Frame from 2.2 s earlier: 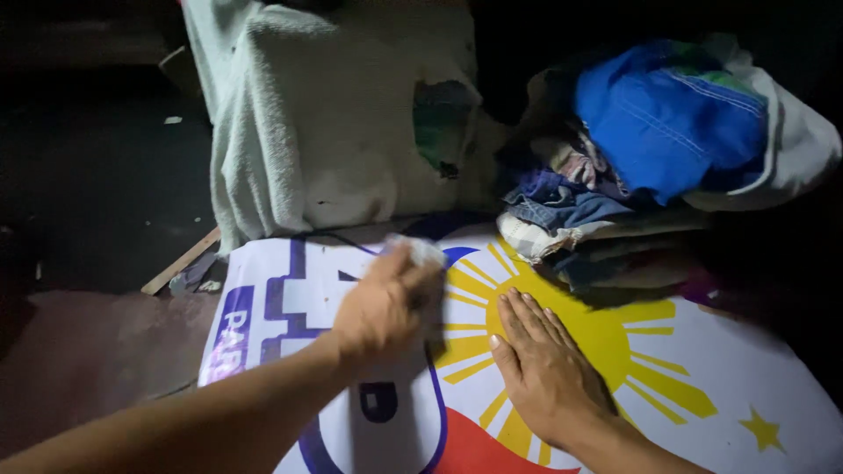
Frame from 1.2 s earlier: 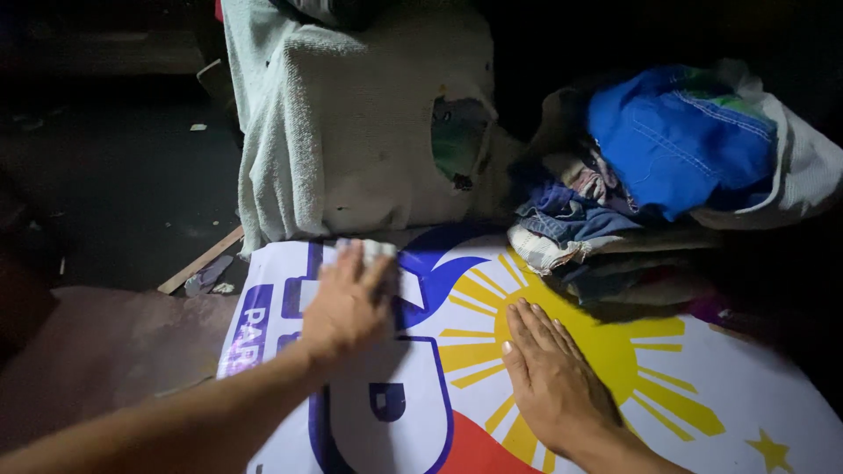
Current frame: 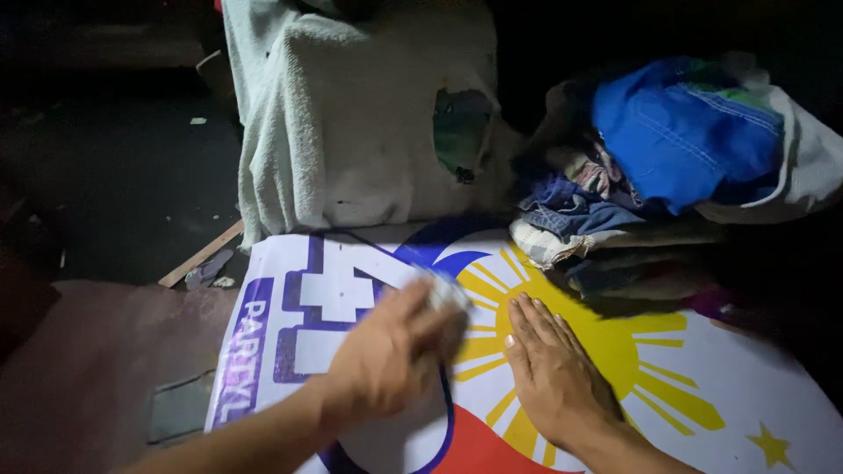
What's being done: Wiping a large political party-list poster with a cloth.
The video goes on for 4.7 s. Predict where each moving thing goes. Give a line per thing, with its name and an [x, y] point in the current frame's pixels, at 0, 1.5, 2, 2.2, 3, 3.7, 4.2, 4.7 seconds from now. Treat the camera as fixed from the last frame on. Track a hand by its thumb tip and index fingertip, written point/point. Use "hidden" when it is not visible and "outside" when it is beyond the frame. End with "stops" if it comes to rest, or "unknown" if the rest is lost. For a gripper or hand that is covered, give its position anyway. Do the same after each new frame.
small white and blue cloth: [441, 300] [404, 287] [378, 258] [443, 320] [407, 266] [442, 309] [454, 319] [433, 301]
left hand: [420, 344]/[437, 294] [406, 338]/[419, 280] [397, 295]/[398, 248] [426, 363]/[457, 327] [417, 318]/[434, 272] [431, 347]/[458, 317] [431, 359]/[456, 332] [427, 343]/[442, 300]

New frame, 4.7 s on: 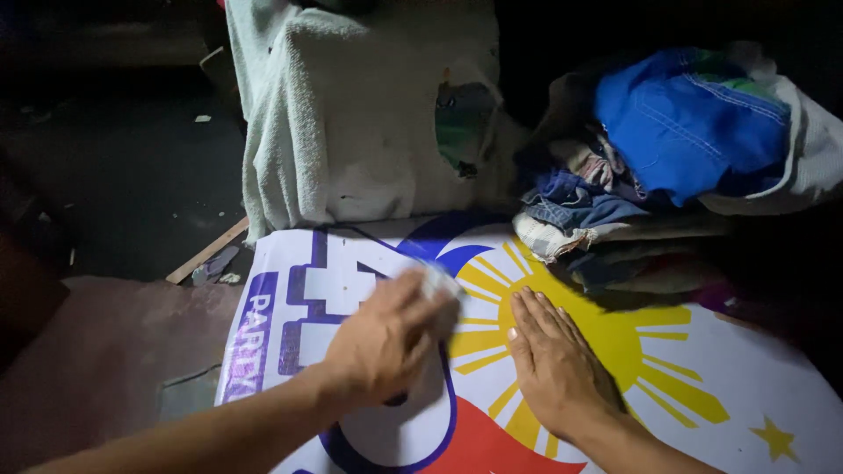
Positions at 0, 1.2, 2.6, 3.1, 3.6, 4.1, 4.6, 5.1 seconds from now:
small white and blue cloth: [436, 292] [460, 297] [392, 253] [363, 244] [370, 252] [438, 329] [455, 262] [460, 259]
left hand: [430, 334]/[445, 292] [441, 331]/[468, 303] [396, 303]/[409, 266] [377, 269]/[379, 234] [395, 287]/[397, 245] [386, 314]/[369, 279] [334, 374]/[312, 327] [330, 371]/[316, 326]
right hand: [514, 333]/[518, 292] [519, 332]/[523, 292] [518, 332]/[520, 290] [520, 333]/[523, 291] [522, 332]/[524, 294] [487, 304]/[515, 267] [449, 277]/[451, 239] [455, 282]/[455, 242]

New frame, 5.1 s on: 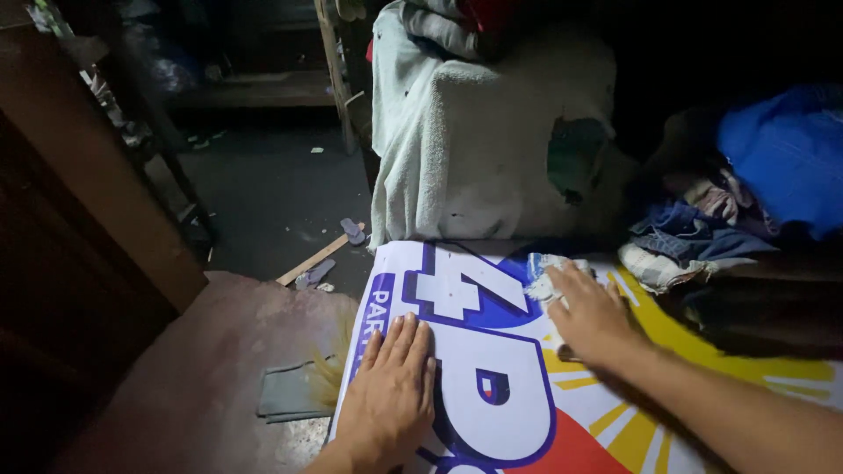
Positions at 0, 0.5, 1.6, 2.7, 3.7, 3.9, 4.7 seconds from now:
small white and blue cloth: [551, 283] [547, 284] [556, 267] [518, 272] [522, 270] [481, 297] [533, 270]
right hand: [545, 304]/[547, 267] [553, 310]/[550, 274] [545, 289]/[545, 254] [513, 301]/[517, 267] [517, 283]/[520, 263] [502, 330]/[478, 298] [536, 286]/[543, 258]

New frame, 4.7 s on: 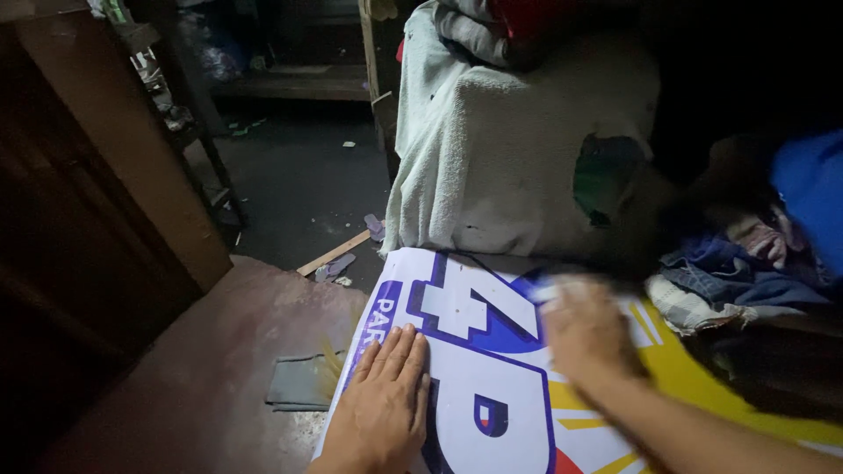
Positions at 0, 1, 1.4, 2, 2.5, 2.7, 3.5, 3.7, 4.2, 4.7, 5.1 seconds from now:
small white and blue cloth: [549, 294] [528, 299] [558, 295] [538, 337] [533, 378] [606, 403] [535, 400] [574, 385] [531, 356] [521, 380] [514, 355]
left hand: [425, 380]/[418, 337] [428, 384]/[417, 339] [428, 385]/[416, 340] [425, 388]/[417, 341] [434, 392]/[416, 346] [441, 408]/[423, 355] [439, 409]/[422, 360] [439, 410]/[422, 361] stops
right hand: [552, 311]/[562, 281] [523, 329]/[519, 293] [552, 328]/[549, 291] [538, 373]/[531, 344] [548, 434]/[535, 379] [630, 465]/[603, 420] [559, 456]/[543, 412] [597, 444]/[569, 400] [560, 411]/[526, 373] [537, 420]/[509, 375] [531, 406]/[512, 364]

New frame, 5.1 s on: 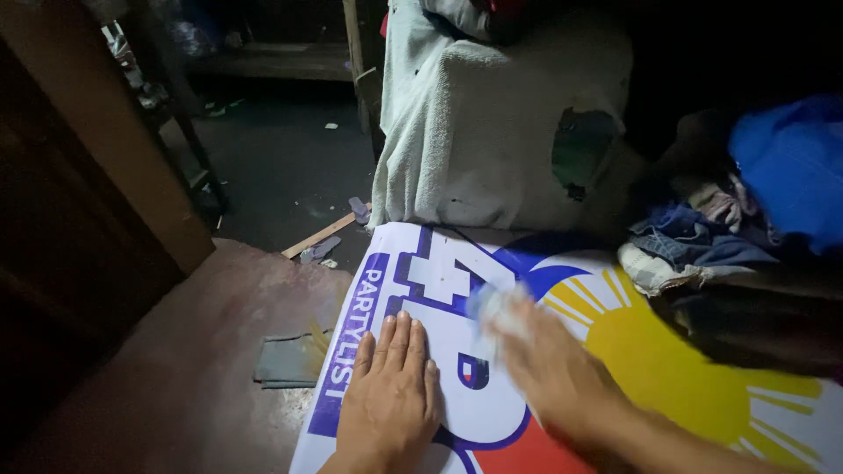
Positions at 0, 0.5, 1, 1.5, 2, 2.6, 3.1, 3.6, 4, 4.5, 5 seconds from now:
small white and blue cloth: [497, 313] [505, 335] [519, 354] [530, 373] [547, 378] [652, 431] [617, 431] [639, 432] [585, 394] [567, 383] [557, 365]
left hand: [431, 366]/[413, 324] [429, 366]/[413, 322] [429, 366]/[415, 319] [439, 367]/[422, 317] [443, 370]/[427, 320] [446, 371]/[429, 319] [463, 373]/[447, 325] [476, 379]/[445, 324] [474, 382]/[450, 329] [473, 384]/[460, 334] [475, 383]/[460, 335]
right hand: [510, 358]/[495, 322] [511, 380]/[494, 337] [537, 389]/[521, 342] [529, 429]/[515, 376] [541, 437]/[524, 380] outside/[654, 443] outside/[605, 445] outside/[623, 422] [585, 430]/[573, 376] [568, 423]/[555, 373] [558, 400]/[546, 355]

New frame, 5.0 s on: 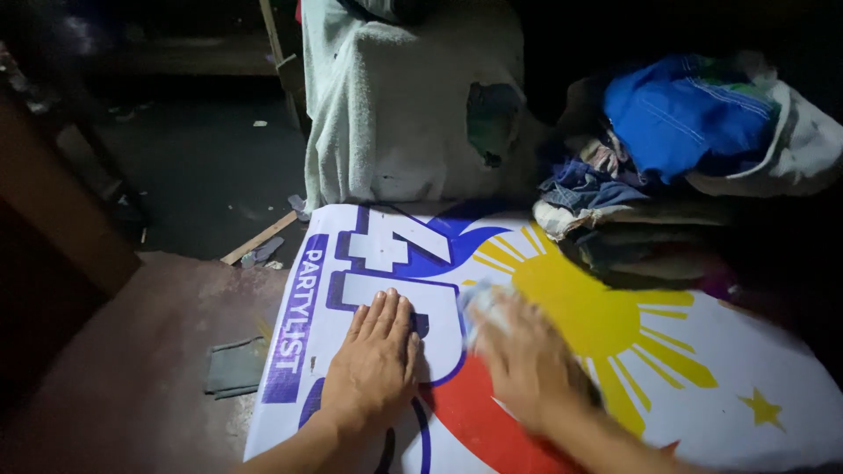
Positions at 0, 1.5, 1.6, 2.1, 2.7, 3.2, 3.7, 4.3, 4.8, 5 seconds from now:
small white and blue cloth: [487, 311] [499, 296] [480, 329] [489, 320] [520, 336] [534, 327] [510, 314] [462, 240] [413, 248] [468, 230]
right hand: [491, 340]/[478, 305] [503, 320]/[505, 283] [503, 359]/[489, 314] [506, 352]/[491, 311] [536, 365]/[516, 327] [547, 355]/[531, 315] [525, 342]/[506, 304] [473, 262]/[460, 238] [435, 267]/[421, 240] [481, 245]/[468, 222]

